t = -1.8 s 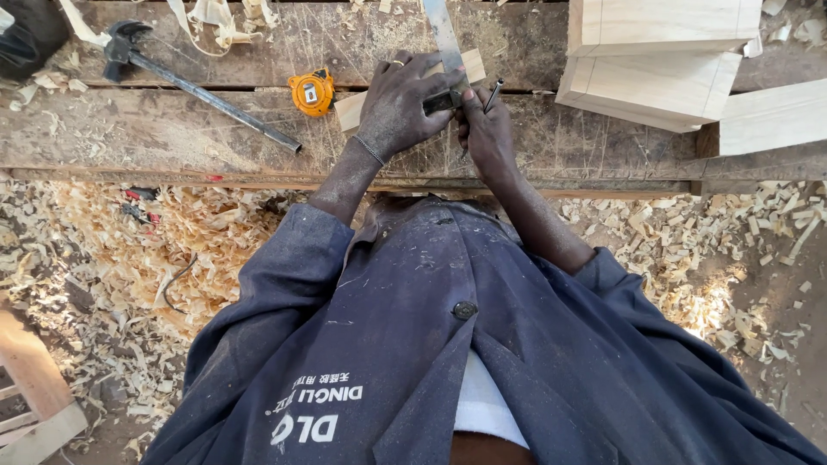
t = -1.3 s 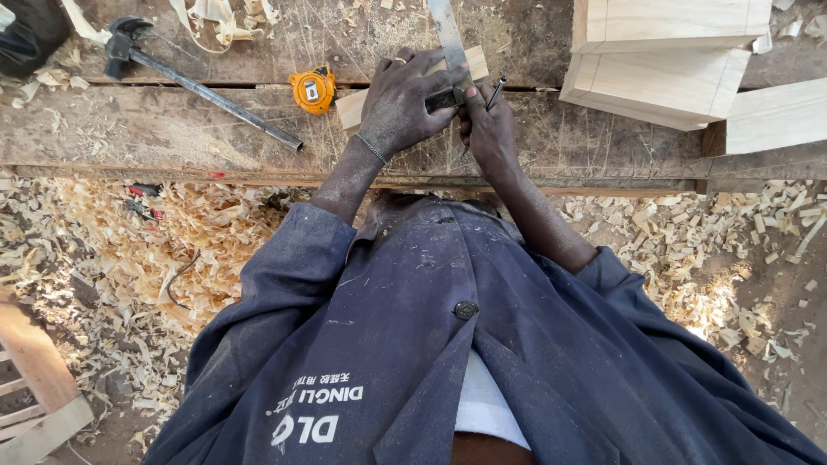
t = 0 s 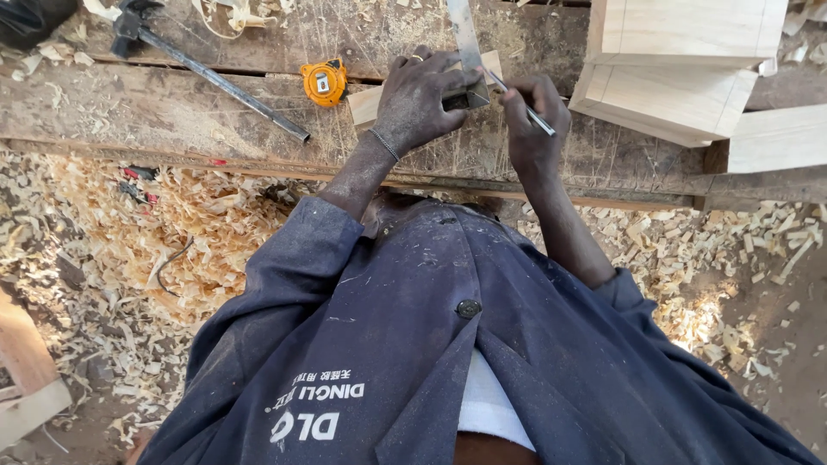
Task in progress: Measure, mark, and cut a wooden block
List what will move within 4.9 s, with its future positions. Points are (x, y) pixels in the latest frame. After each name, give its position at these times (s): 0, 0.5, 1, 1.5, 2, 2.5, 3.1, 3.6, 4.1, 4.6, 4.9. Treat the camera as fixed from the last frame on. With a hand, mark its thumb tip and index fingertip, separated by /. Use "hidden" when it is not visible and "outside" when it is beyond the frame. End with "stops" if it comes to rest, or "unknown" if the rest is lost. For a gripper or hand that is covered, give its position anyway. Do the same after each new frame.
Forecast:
metal try square: (468, 49) (466, 48) (468, 47) (493, 67) (510, 94) (468, 77) (467, 75) (467, 71) stops
silver pen: (521, 103) (514, 116) (523, 111) (532, 141) (538, 165) (503, 138) (503, 136) (511, 131) (556, 74) (521, 76) (520, 60)
left hand: (474, 110)/(478, 70) (474, 117)/(480, 75) (473, 111)/(484, 75) (450, 101)/(448, 30) (447, 135)/(452, 62) (458, 146)/(481, 94) (456, 147)/(479, 96) (460, 150)/(479, 93) (479, 130)/(475, 95) (474, 123)/(474, 84) (473, 120)/(476, 90)
right hand: (513, 91)/(505, 94) (517, 111)/(512, 121) (516, 99)/(512, 108) (504, 117)/(484, 120) (524, 145)/(514, 151) (482, 126)/(471, 131) (483, 123)/(468, 128) (495, 122)/(475, 125) (588, 51)/(532, 70) (499, 49)/(502, 65) (503, 35)/(506, 49)

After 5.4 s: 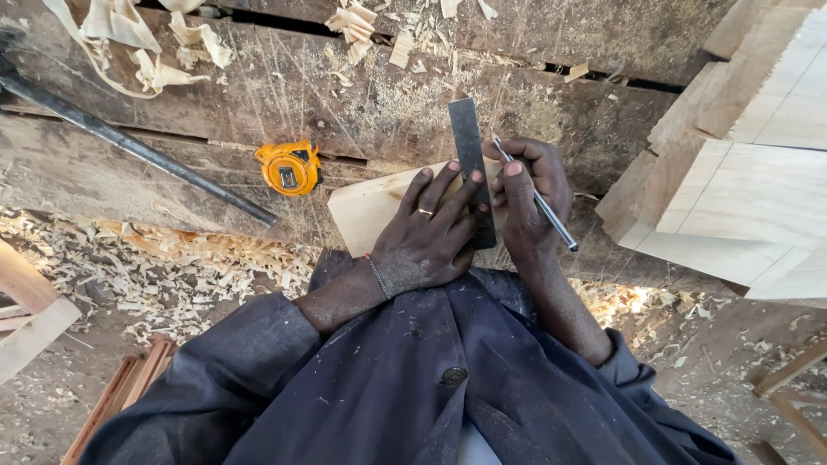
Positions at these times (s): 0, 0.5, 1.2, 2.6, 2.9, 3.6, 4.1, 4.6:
small pale wooden block: (416, 207) (413, 206) (417, 211) (423, 221) (425, 213) (419, 223) (424, 239) (488, 270)
metal try square: (473, 176) (475, 172) (475, 178) (475, 199) (479, 192) (477, 204) (529, 194) (606, 251)
silver pen: (535, 192) (535, 192) (532, 203) (560, 179) (551, 269) (552, 268) (561, 239) (616, 298)
left hand: (472, 248)/(482, 212) (474, 246)/(480, 209) (472, 260)/(486, 207) (476, 265)/(485, 203) (482, 253)/(488, 201) (473, 259)/(478, 224) (493, 281)/(485, 208) (509, 276)/(473, 268)
right hand: (523, 156)/(507, 147) (523, 157)/(506, 145) (518, 173)/(505, 162) (514, 181)/(506, 180) (515, 263)/(512, 268) (509, 253)/(507, 248) (533, 249)/(525, 240) (583, 295)/(571, 293)

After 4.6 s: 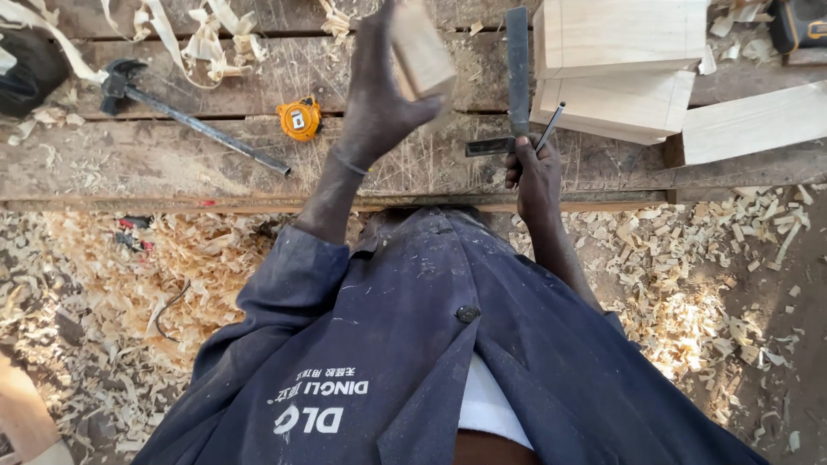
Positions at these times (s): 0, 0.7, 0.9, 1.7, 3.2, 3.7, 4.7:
small pale wooden block: (416, 49) (399, 127) stops
metal try square: (518, 88) (434, 104) (429, 99) stops
silver pen: (547, 132) (474, 128) (467, 123) (470, 120) (488, 80) (496, 124) (475, 125)
left hand: (445, 92)/(392, 1) (380, 177)/(335, 113) (438, 176)/(419, 106) (438, 158)/(441, 101) stops
right hand: (523, 139)/(516, 147) (459, 142)/(454, 148) (451, 139)/(448, 154) (453, 131)/(450, 144) (468, 71)/(461, 73) (480, 128)/(472, 137) (465, 132)/(452, 151)

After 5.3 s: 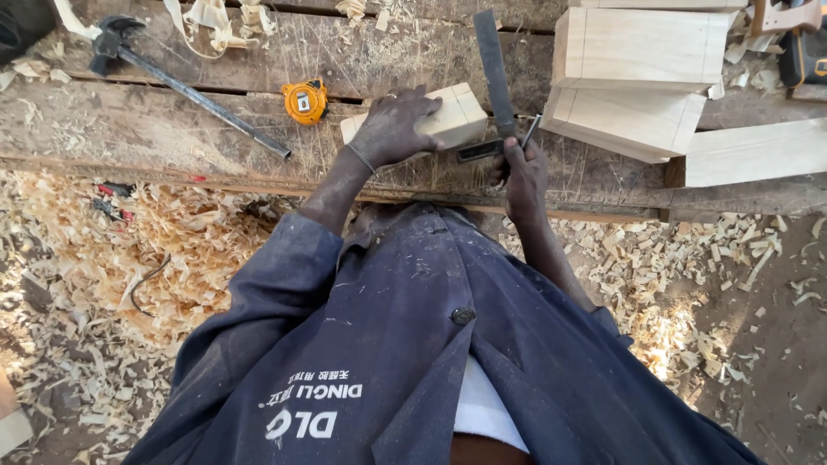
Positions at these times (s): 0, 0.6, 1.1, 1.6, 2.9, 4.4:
small pale wooden block: (415, 121) (410, 121) (411, 120) (411, 120) (405, 105) (404, 99)
metal try square: (498, 84) (448, 74) (449, 74) (449, 75) (440, 57) (439, 55)
silver pen: (527, 137) (479, 123) (479, 126) (479, 125) (496, 110) (510, 90)
left hand: (446, 149)/(442, 107) (443, 154)/(459, 118) (438, 147)/(461, 116) (437, 150)/(460, 117) (429, 120)/(452, 84) (428, 118)/(450, 82)
right hand: (512, 140)/(503, 143) (466, 131)/(454, 138) (462, 132)/(455, 142) (463, 129)/(456, 140) (489, 101)/(476, 98) (490, 75)/(479, 82)

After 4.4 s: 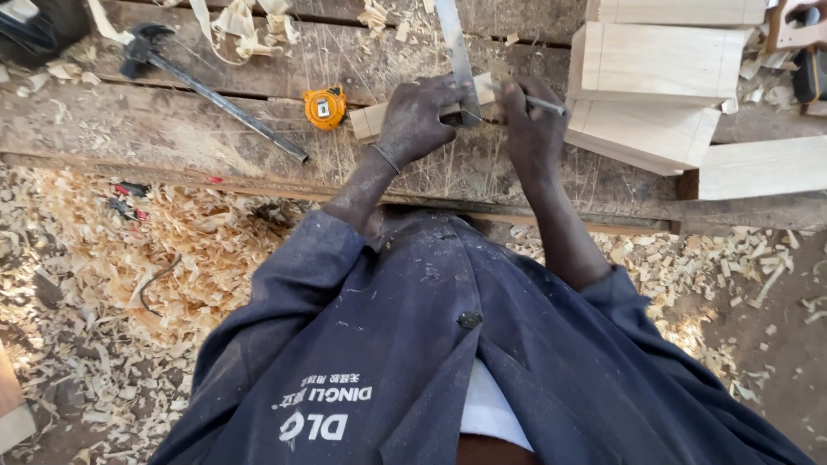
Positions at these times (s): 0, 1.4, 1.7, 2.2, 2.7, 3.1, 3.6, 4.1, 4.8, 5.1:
small pale wooden block: (424, 106) (433, 131) (414, 114) (415, 117) (417, 118) (417, 119) (417, 119) (416, 119) (420, 115) (427, 140)
metal try square: (460, 65) (475, 103) (473, 93) (449, 77) (453, 76) (453, 75) (452, 77) (452, 74) (457, 74) (492, 102)
silver pen: (530, 99) (520, 157) (512, 147) (497, 129) (540, 135) (512, 109) (496, 146) (508, 141) (487, 138) (530, 168)
left hand: (447, 125)/(469, 91) (447, 126)/(446, 93) (441, 129)/(445, 86) (448, 137)/(459, 111) (458, 140)/(464, 104) (457, 139)/(464, 103) (459, 141)/(464, 106) (457, 139)/(464, 104) (463, 140)/(471, 104) (448, 170)/(443, 121)
right hand: (511, 85)/(499, 91) (499, 152)/(486, 145) (496, 144)/(479, 151) (481, 124)/(467, 143) (565, 120)/(523, 128) (511, 102)/(501, 98) (494, 145)/(488, 139) (505, 136)/(500, 134) (473, 123)/(462, 140) (510, 157)/(503, 168)

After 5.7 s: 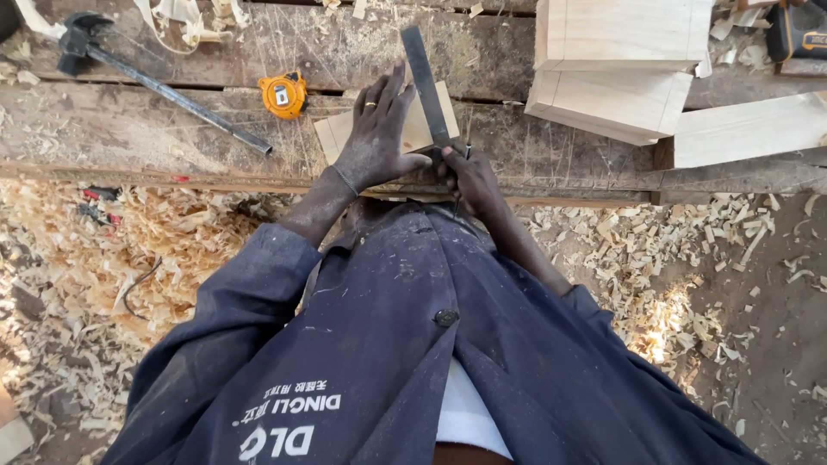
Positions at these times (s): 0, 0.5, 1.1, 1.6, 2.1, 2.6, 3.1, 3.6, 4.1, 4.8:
metal try square: (428, 93) (423, 99) (425, 97) (423, 95) (423, 102) (427, 97) (424, 91) (425, 96) (426, 100) (490, 87)
silver pen: (467, 155) (462, 153) (462, 153) (499, 139) (475, 79) (474, 93) (466, 98) (468, 125) (479, 107) (522, 126)
left hand: (437, 163)/(412, 82) (425, 181)/(437, 111) (425, 171)/(436, 117) (419, 162)/(431, 116) (418, 160)/(430, 120) (420, 148)/(432, 114) (417, 156)/(425, 116) (418, 170)/(432, 115) (419, 168)/(432, 121) (430, 156)/(421, 81)
right hand: (446, 149)/(441, 161) (441, 145)/(435, 158) (440, 146)/(433, 157) (483, 115)/(462, 130) (453, 63)/(460, 74) (456, 75)/(461, 88) (450, 76)/(455, 85) (457, 129)/(461, 132) (453, 105)/(456, 114) (507, 125)/(500, 141)

